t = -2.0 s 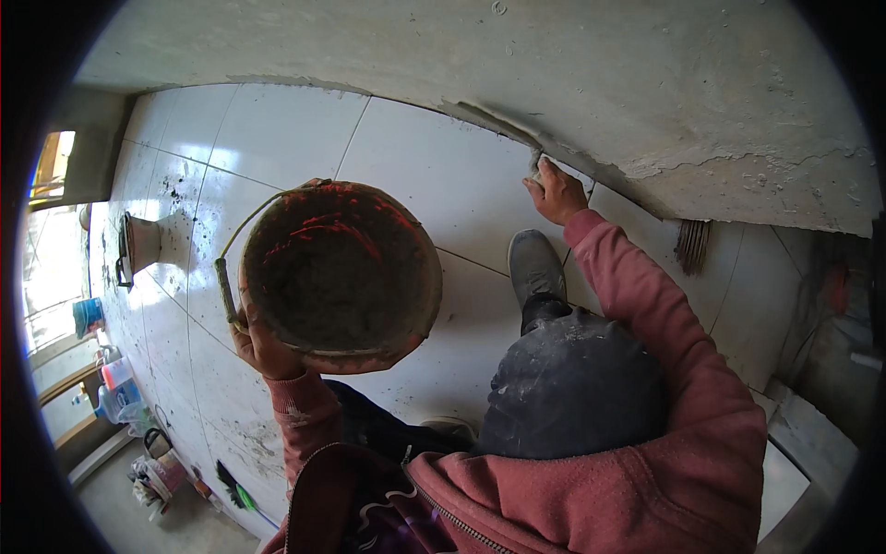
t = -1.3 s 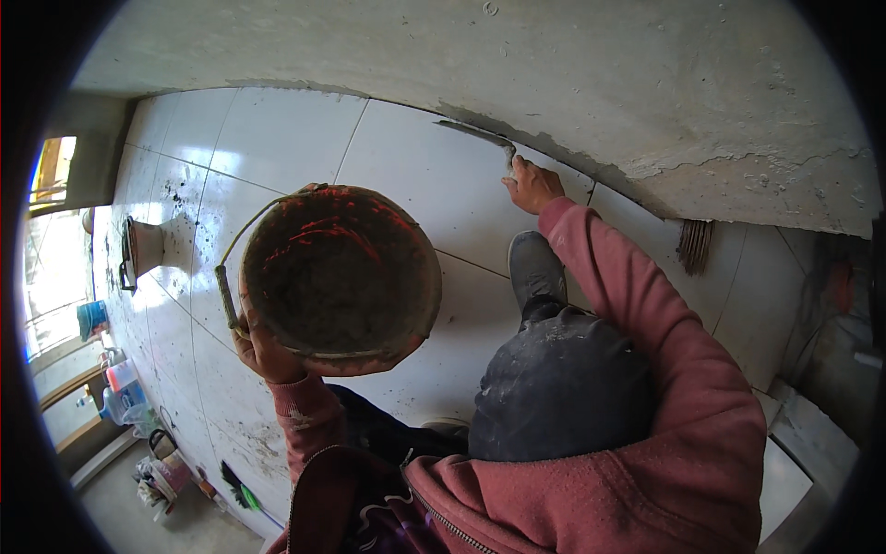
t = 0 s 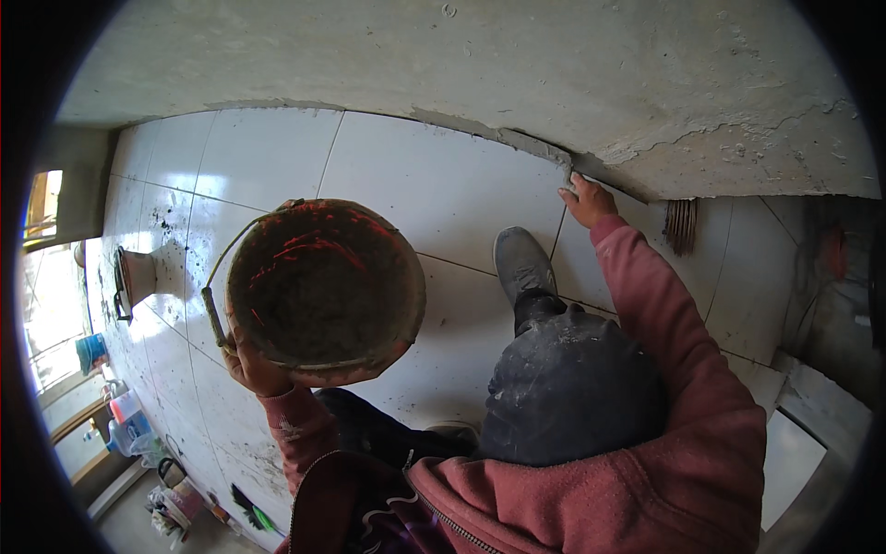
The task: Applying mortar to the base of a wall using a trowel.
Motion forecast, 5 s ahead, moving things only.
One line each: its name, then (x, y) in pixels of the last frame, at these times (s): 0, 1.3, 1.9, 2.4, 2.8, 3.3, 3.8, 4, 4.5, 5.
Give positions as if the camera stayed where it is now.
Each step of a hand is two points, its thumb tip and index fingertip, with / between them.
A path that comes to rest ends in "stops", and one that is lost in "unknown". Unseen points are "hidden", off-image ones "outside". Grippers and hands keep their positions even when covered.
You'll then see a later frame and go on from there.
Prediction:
red mortar bucket with wire handle: (325, 292) (323, 290) (312, 297) (292, 286) (309, 291) (328, 301) (330, 293) (331, 291) (328, 285) (325, 287)
steel trowel with wooden handle: (556, 157) (447, 194) (481, 197) (443, 234) (461, 257) (465, 239) (571, 186) (571, 175) (567, 179) (574, 163)
left hand: (237, 330)/(241, 314) (236, 328)/(241, 318) (226, 346)/(228, 336) (210, 325)/(220, 311) (222, 330)/(224, 318) (246, 336)/(249, 325) (239, 323)/(244, 308) (238, 317)/(243, 302) (234, 314)/(239, 299) (230, 321)/(237, 314)
right hand: (561, 193)/(572, 181) (477, 206)/(486, 199) (507, 231)/(512, 232) (475, 260)/(466, 235) (512, 275)/(501, 245) (514, 250)/(498, 226) (584, 226)/(594, 207) (582, 214)/(591, 198) (581, 217)/(590, 199) (579, 203)/(589, 187)

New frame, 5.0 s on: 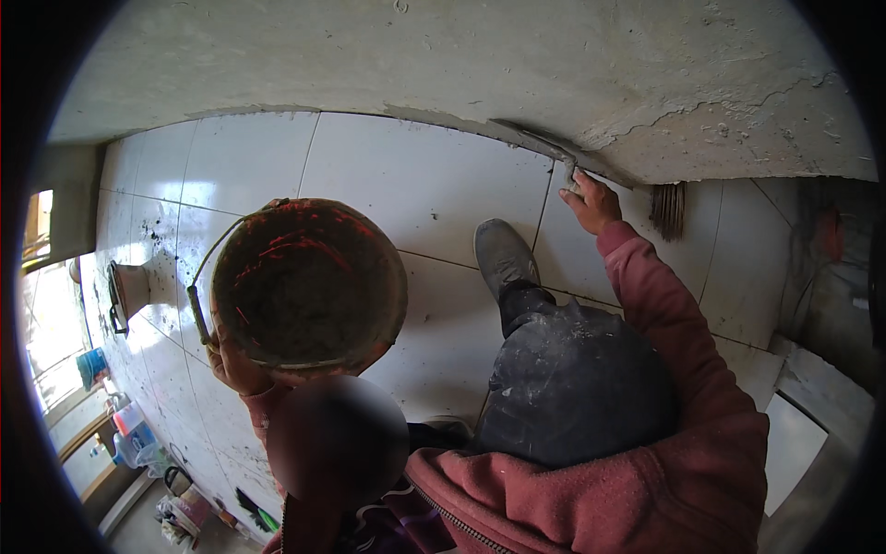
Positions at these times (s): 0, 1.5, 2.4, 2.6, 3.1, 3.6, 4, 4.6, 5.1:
red mortar bucket with wire handle: (309, 288) (309, 287) (308, 288) (307, 289) (305, 290) (306, 289) (306, 285) (286, 340) (300, 342)
steel trowel with wooden handle: (556, 152) (556, 158) (587, 157) (588, 161) (574, 154) (501, 124) (366, 275) (329, 345) (353, 356)
left hand: (219, 327)/(225, 319) (219, 319)/(222, 304) (218, 326)/(221, 309) (216, 327)/(220, 312) (214, 323)/(222, 315) (219, 323)/(222, 306) (219, 321)/(227, 311) (227, 385)/(242, 373) (242, 390)/(263, 384)
right hand: (562, 193)/(573, 176) (564, 193)/(574, 176) (590, 201)/(602, 178) (597, 204)/(610, 186) (584, 190)/(594, 170) (512, 162)/(524, 152) (407, 288)/(401, 263) (485, 289)/(505, 294) (487, 276)/(505, 284)

